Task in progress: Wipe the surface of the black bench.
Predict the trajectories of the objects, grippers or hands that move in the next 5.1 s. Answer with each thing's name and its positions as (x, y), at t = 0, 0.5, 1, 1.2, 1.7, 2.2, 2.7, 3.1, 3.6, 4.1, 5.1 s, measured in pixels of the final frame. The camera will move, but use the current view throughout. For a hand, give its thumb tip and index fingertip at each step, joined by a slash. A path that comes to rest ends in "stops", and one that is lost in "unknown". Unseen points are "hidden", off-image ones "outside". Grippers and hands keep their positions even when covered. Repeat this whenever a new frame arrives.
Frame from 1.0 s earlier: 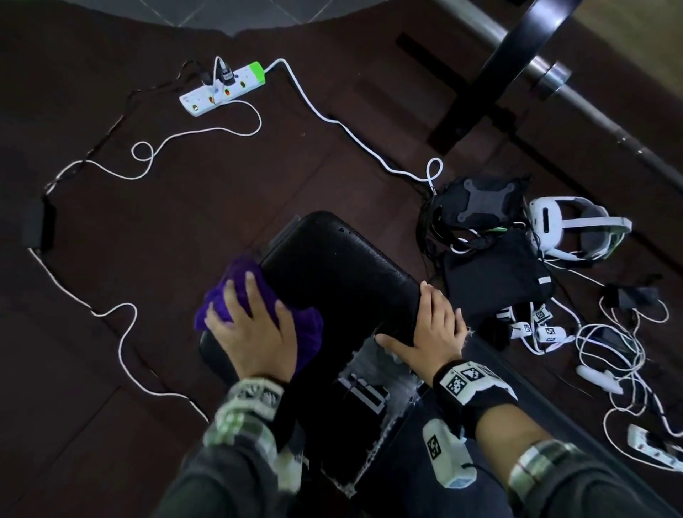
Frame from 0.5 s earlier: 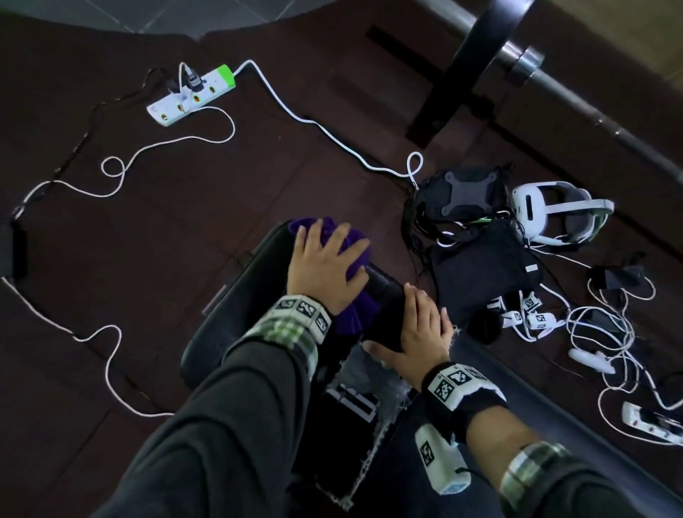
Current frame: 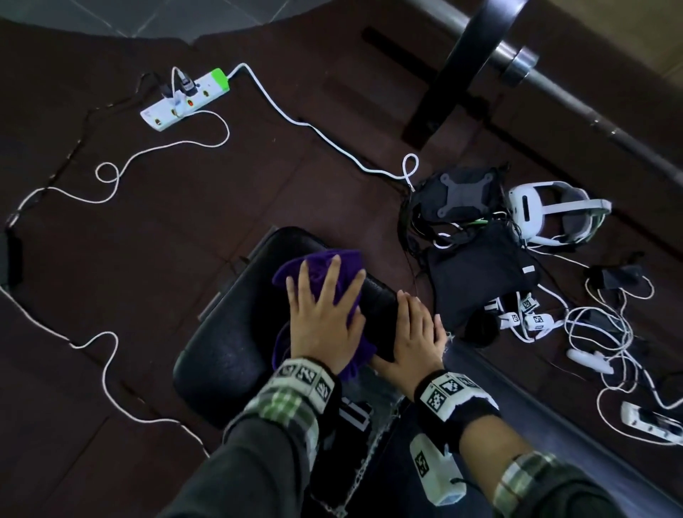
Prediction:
purple cloth: (322, 304) (308, 295) (346, 319) (370, 330) (321, 294) (364, 318) (281, 272) (297, 262) (282, 282) (221, 361) (213, 385)
left hand: (360, 313)/(361, 274) (336, 292)/(321, 261) (262, 302)/(219, 279) (264, 319)/(208, 307) (274, 343)/(202, 309) (273, 343)/(205, 306) (242, 292)/(191, 272) (299, 243)/(286, 218) (287, 247)/(278, 224) (209, 319)/(217, 309) (190, 366)/(165, 363)
right hand: (361, 352)/(398, 297) (372, 353)/(399, 292) (326, 303)/(339, 260) (372, 299)/(377, 271) (308, 241)/(320, 238) (353, 266)/(358, 273) (270, 226)/(255, 210) (334, 264)/(329, 248) (324, 270)/(332, 244) (322, 268)/(333, 243) (312, 400)/(320, 330)

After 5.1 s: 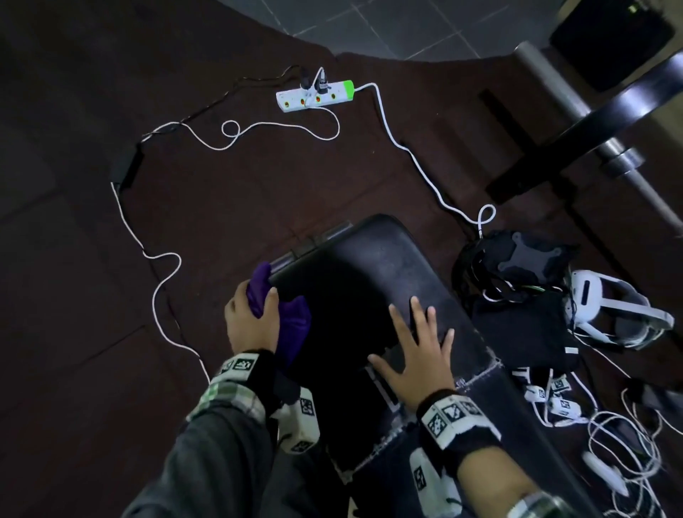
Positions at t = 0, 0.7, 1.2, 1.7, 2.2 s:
purple cloth: (280, 317) (308, 377) (321, 402) (341, 444) outside
left hand: (271, 292)/(248, 283) (298, 355)/(259, 340) (308, 377)/(271, 364) (325, 411)/(292, 395) outside/(349, 483)
right hand: (371, 356)/(392, 305) (372, 363)/(391, 312) (371, 363)/(390, 312) (370, 364)/(390, 313) (386, 392)/(398, 341)

